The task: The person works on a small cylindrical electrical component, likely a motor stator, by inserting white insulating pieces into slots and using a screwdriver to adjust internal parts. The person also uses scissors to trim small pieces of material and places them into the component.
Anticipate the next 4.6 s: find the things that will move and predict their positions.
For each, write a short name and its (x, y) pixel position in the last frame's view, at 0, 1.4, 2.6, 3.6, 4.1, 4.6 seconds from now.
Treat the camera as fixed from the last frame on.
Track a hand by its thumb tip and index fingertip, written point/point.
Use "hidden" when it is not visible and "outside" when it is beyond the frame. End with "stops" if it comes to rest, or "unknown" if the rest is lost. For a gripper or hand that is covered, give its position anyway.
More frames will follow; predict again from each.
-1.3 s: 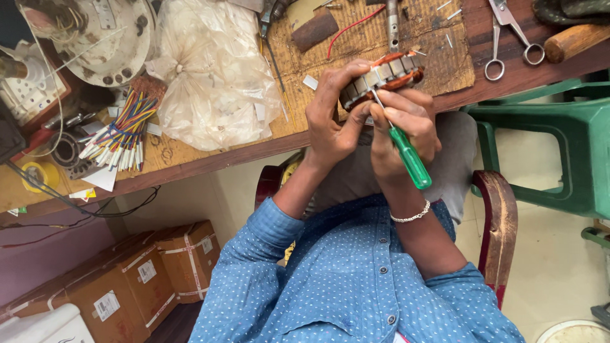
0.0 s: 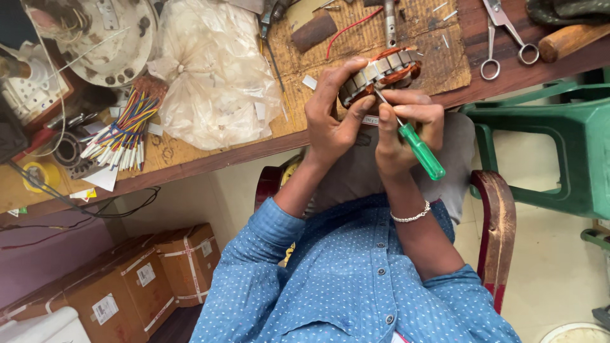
motor stator with copper windings: (381, 76) (384, 93) (391, 88) (371, 68) (362, 86) (361, 82)
green-handled screwdriver: (412, 136) (505, 103) (471, 0) stops
metal shaft with holes: (390, 19) (390, 19) (390, 19) (390, 19) (390, 19) outside
left hand: (373, 99)/(360, 62) (390, 121)/(347, 67) (370, 146)/(347, 87) (362, 85)/(352, 57) (350, 103)/(341, 76) (350, 101)/(339, 68)
right hand: (381, 109)/(403, 108) (462, 88)/(474, 95) (374, 111)/(406, 69) (379, 73)/(387, 42) (397, 51)/(395, 31) (399, 55)/(401, 45)

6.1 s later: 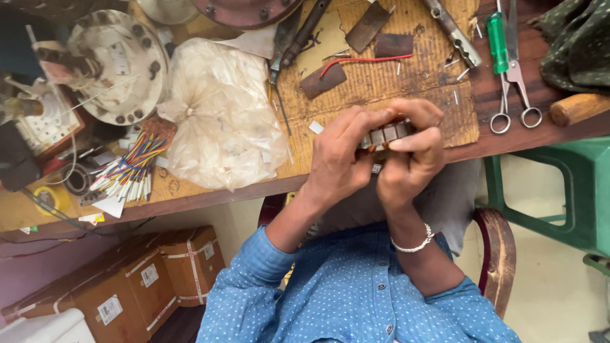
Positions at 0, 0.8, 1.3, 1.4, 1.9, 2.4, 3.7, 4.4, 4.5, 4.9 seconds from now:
motor stator with copper windings: (386, 134) (363, 107) (378, 115) (372, 110) (383, 128) (377, 132) stops
steel scissors: (513, 72) (513, 72) (513, 72) (513, 72) (513, 72) (513, 72) (513, 72) (526, 59) (525, 62) (521, 75)
left hand: (371, 144)/(385, 112) (363, 115)/(329, 51) (378, 122)/(358, 68) (371, 120)/(334, 62) (383, 141)/(361, 76) (378, 154)/(359, 98) (222, 153)/(217, 140) (184, 137)/(184, 132) (175, 142)/(173, 134) (194, 140)/(191, 140)
right hand: (392, 129)/(395, 141) (528, 159)/(522, 154) (546, 153)/(539, 153) (550, 153)/(540, 153) (543, 153)/(534, 149) (548, 152)/(542, 150) (491, 192)/(479, 191) (501, 123)/(545, 101) (510, 121)/(548, 104) (520, 133)/(551, 115)

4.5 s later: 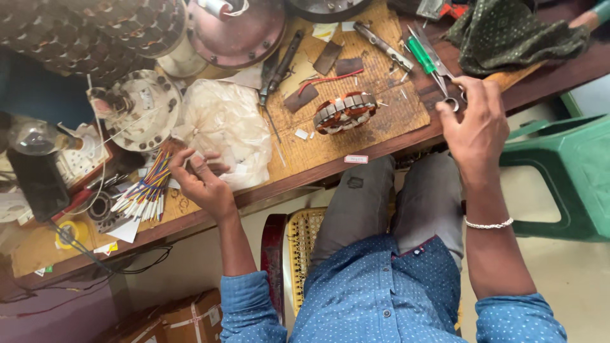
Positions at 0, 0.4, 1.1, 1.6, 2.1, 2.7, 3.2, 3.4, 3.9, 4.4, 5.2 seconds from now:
steel scissors: (441, 70) (444, 80) (495, 158) (365, 192) (362, 191) (361, 191) (361, 191) (364, 190) (471, 70) (432, 82) (432, 82)
small white insulating piece: hidden (214, 155) (319, 171) (349, 177) (347, 176) (347, 178) (348, 180) (350, 181) (338, 176) (348, 193) (354, 198)
left hand: (196, 155)/(194, 150) (209, 155)/(207, 157) (306, 173)/(308, 164) (344, 173)/(346, 169) (342, 173)/(345, 170) (343, 174)/(346, 172) (343, 174)/(346, 174) (346, 174)/(349, 173) (330, 179)/(331, 178) (342, 192)/(341, 189) (350, 201)/(352, 195)
right hand: (442, 105)/(458, 85) (455, 116)/(468, 96) (427, 186)/(431, 165) (376, 254)/(358, 222) (374, 253)/(356, 223) (375, 252)/(353, 215) (373, 252)/(355, 218) (375, 245)/(359, 216) (474, 107)/(493, 102) (393, 155)/(386, 145) (359, 205)/(358, 197)

